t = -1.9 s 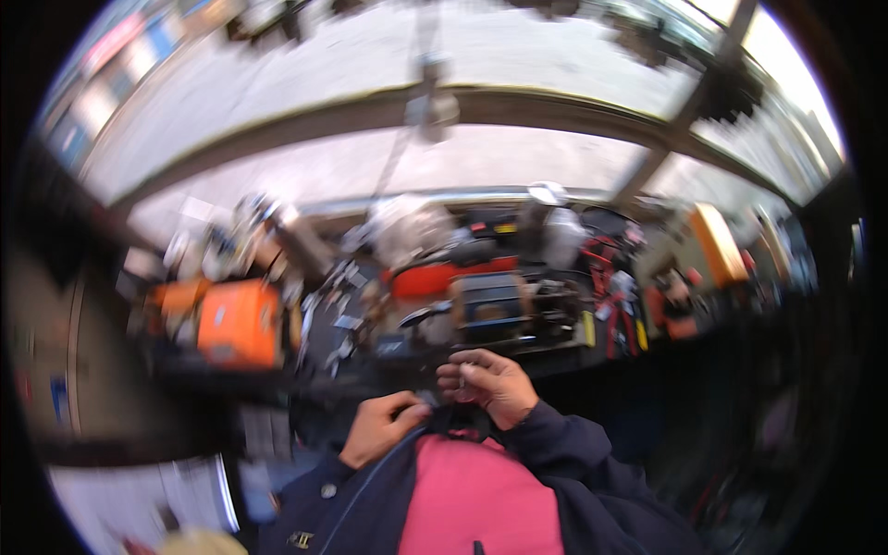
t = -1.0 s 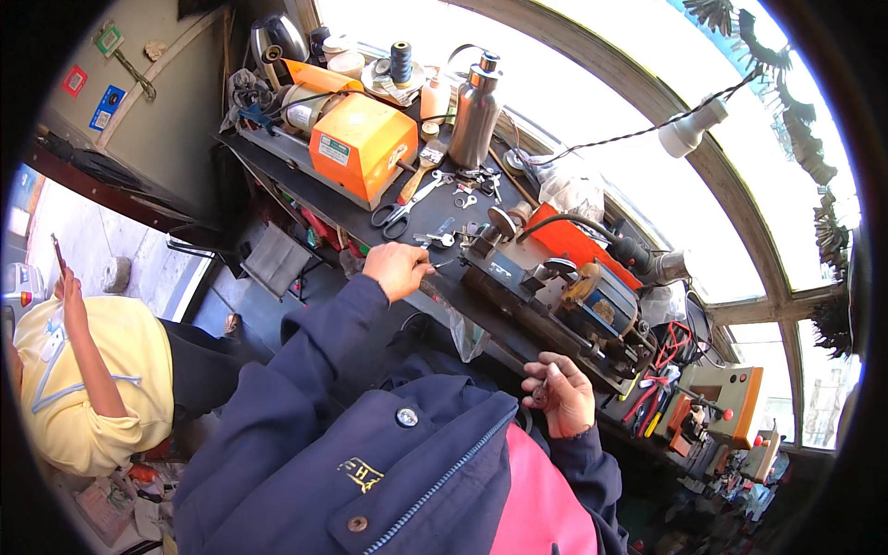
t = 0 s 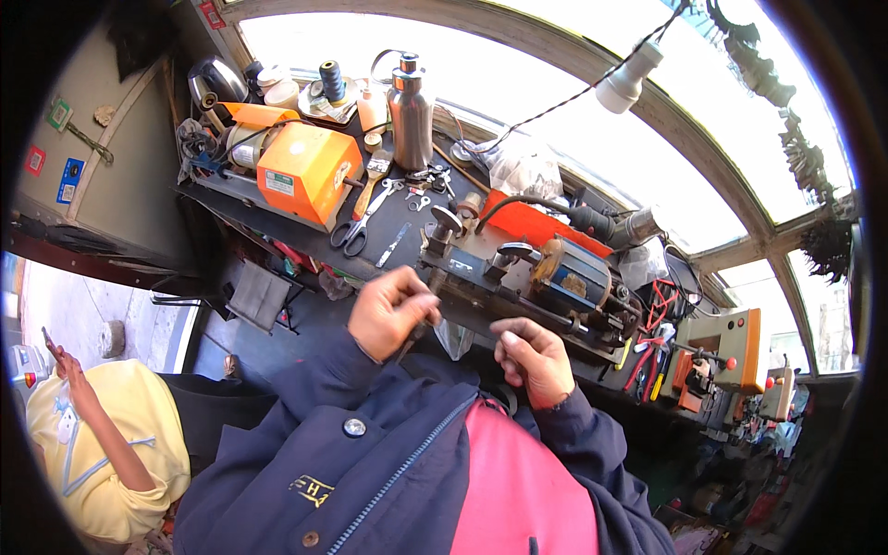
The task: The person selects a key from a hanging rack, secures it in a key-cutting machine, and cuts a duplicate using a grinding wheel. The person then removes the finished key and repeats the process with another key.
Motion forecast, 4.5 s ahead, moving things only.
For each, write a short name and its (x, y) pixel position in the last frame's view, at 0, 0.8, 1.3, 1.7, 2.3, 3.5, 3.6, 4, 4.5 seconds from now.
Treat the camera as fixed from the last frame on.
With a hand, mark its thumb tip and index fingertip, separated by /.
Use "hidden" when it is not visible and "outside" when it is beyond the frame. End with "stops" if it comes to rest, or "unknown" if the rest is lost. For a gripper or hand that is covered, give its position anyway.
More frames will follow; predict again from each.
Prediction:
silver key blank: (521, 372) (495, 361) (486, 353) (456, 301) hidden hidden hidden hidden hidden
original key on a ring with other keys: (429, 307) (486, 377) (463, 365) (426, 294) (402, 223) (427, 231) stops
left hand: (431, 299)/(428, 303) (466, 357)/(482, 347) (469, 379)/(478, 341) (435, 309)/(443, 294) (403, 235)/(400, 224) (425, 246)/(440, 242) (424, 246)/(440, 242) (426, 252)/(440, 247) (429, 256)/(442, 249)
right hand: (508, 336)/(495, 330) (516, 351)/(501, 353) (507, 348)/(493, 348) (476, 297)/(462, 295) (485, 240)/(460, 263) (450, 245)/(452, 232) (447, 247)/(453, 231) (442, 246)/(451, 216) (447, 239)/(460, 219)

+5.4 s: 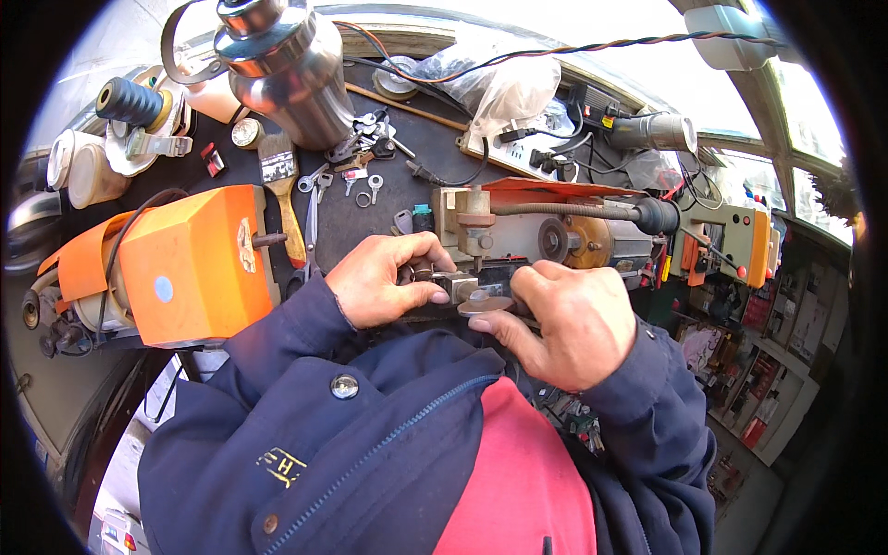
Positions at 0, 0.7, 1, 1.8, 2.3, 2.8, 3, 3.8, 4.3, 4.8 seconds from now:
silver key blank: hidden hidden hidden (544, 341) (545, 350) (531, 355) (524, 339) (470, 309) hidden hidden
left hand: (437, 298)/(446, 274) (434, 296)/(443, 271) (422, 295)/(432, 266) (448, 348)/(453, 334) (534, 377)/(520, 353) (519, 337)/(529, 333) (507, 330)/(517, 326) (468, 313)/(461, 279) (474, 265)/(480, 245) (491, 266)/(502, 253)
right hand: (493, 323)/(541, 316) (486, 329)/(533, 301) (479, 320)/(520, 302) (562, 327)/(544, 309) (565, 327)/(556, 315) (544, 345)/(543, 342) (543, 333)/(543, 327) (561, 330)/(550, 299) (544, 301)/(558, 264) (552, 304)/(541, 289)

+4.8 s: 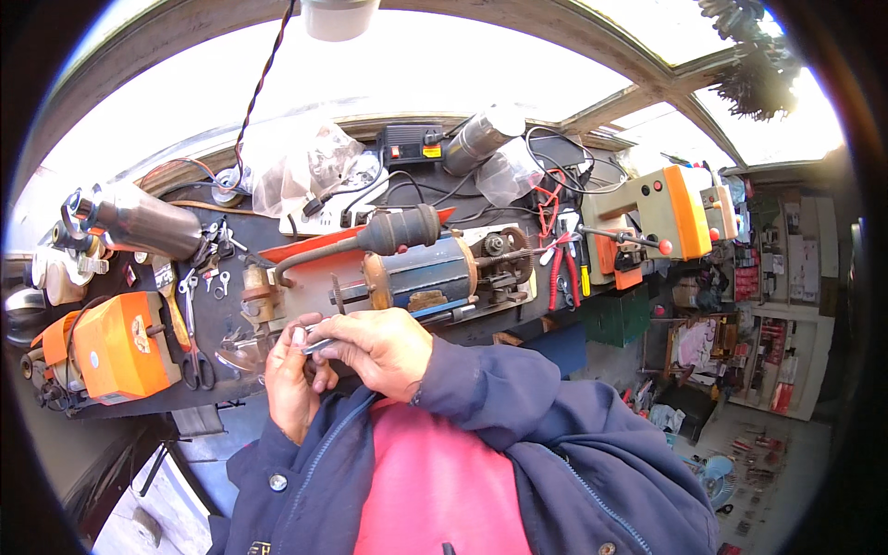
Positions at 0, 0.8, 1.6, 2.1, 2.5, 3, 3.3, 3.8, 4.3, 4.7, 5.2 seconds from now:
silver key blank: hidden (317, 330) (323, 330) (325, 330) (315, 331) (309, 330) (309, 337) (326, 329) (338, 328) stops
metal clamp wing knob: (319, 344) (319, 341) (324, 347) (318, 342) (323, 333) (327, 339) (335, 369) (359, 359) (364, 352) (363, 345) (360, 336)
key machine carriage with clamps: (277, 347) (291, 347) (295, 346) (293, 344) (286, 346) (287, 345) (290, 356) (305, 350) (317, 348) stops
left hand: (295, 330)/(315, 317) (307, 330)/(333, 324) (302, 327)/(336, 326) (304, 327)/(336, 325) (298, 331)/(324, 325) (297, 326)/(315, 317) (304, 335)/(313, 324) (323, 330)/(334, 315) (333, 328)/(344, 316) stops
right hand: (331, 355)/(312, 343) (346, 367)/(344, 324) (352, 331)/(347, 373) (338, 353)/(374, 348) (323, 348)/(358, 358) (321, 340)/(344, 353) (322, 368)/(348, 370) (340, 364)/(371, 360) (357, 362)/(377, 359) (363, 357)/(384, 356) (360, 353)/(384, 351)

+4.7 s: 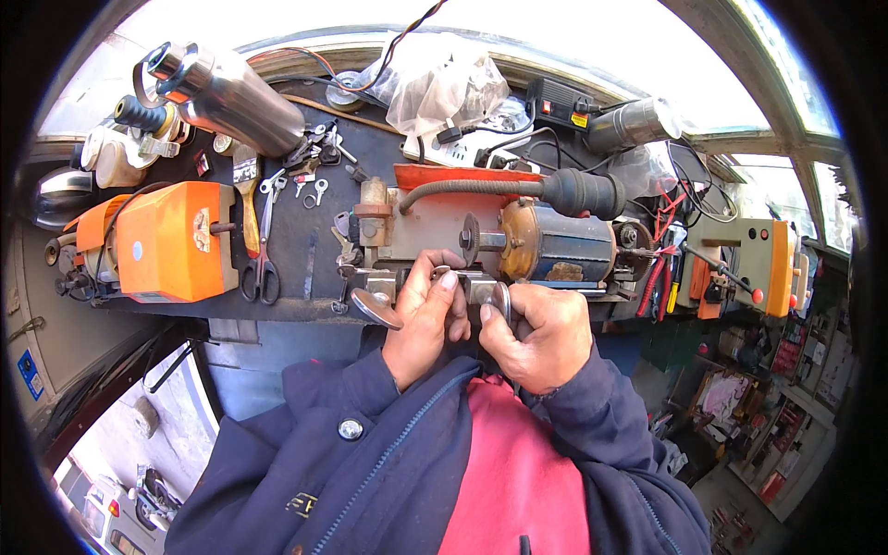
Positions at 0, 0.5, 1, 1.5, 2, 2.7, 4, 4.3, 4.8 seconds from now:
right hand: (485, 316)/(504, 320) (483, 310)/(507, 314) (495, 303)/(496, 311) (496, 303)/(503, 311) (487, 306)/(511, 317) (490, 299)/(485, 307) (490, 318)/(516, 314) (497, 319)/(518, 311) (505, 327)/(520, 313)

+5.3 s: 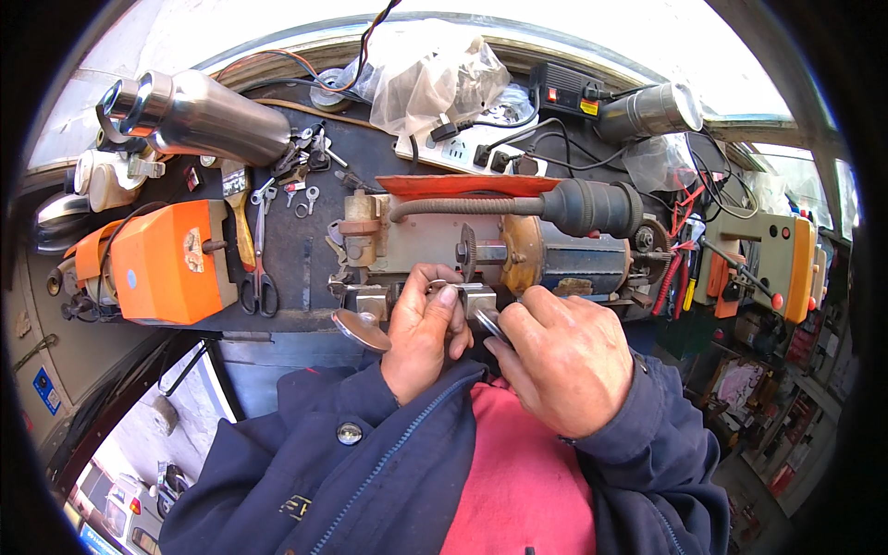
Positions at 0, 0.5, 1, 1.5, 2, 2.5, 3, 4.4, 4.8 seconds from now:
right hand: (504, 351)/(522, 338) (514, 351)/(522, 339) (495, 348)/(531, 343) (484, 333)/(514, 347) (487, 332)/(513, 343) (492, 345)/(519, 343) (495, 353)/(531, 348) (493, 326)/(522, 340) (487, 335)/(518, 343)

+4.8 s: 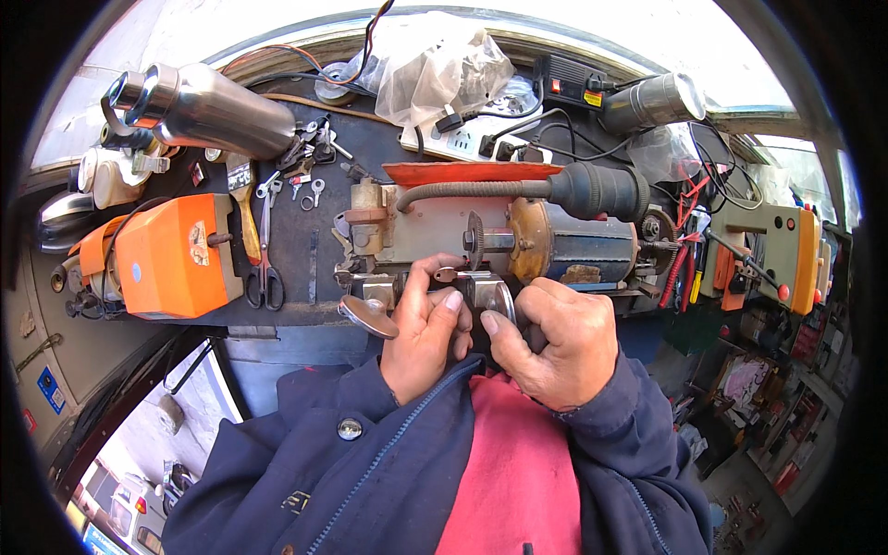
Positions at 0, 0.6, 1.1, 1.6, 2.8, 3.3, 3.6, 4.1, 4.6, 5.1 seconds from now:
metal clamp wing knob: (505, 304) (506, 304) (504, 313) (509, 303) (504, 341) (504, 335) (514, 325) (499, 321) (515, 319) (519, 297)
left hand: (459, 292)/(458, 263) (458, 273)/(468, 266) (459, 273)/(471, 267) (460, 276)/(472, 269) (480, 327)/(479, 274) (486, 319)/(486, 274) (491, 316)/(486, 273) (485, 322)/(483, 274) (469, 342)/(472, 285) (407, 324)/(417, 309)
right hand: (495, 323)/(527, 331) (498, 321)/(528, 325) (502, 332)/(528, 320) (496, 314)/(514, 336) (498, 351)/(520, 358) (506, 348)/(537, 344) (500, 324)/(502, 342) (502, 312)/(498, 333) (501, 320)/(507, 325) (495, 306)/(502, 308)

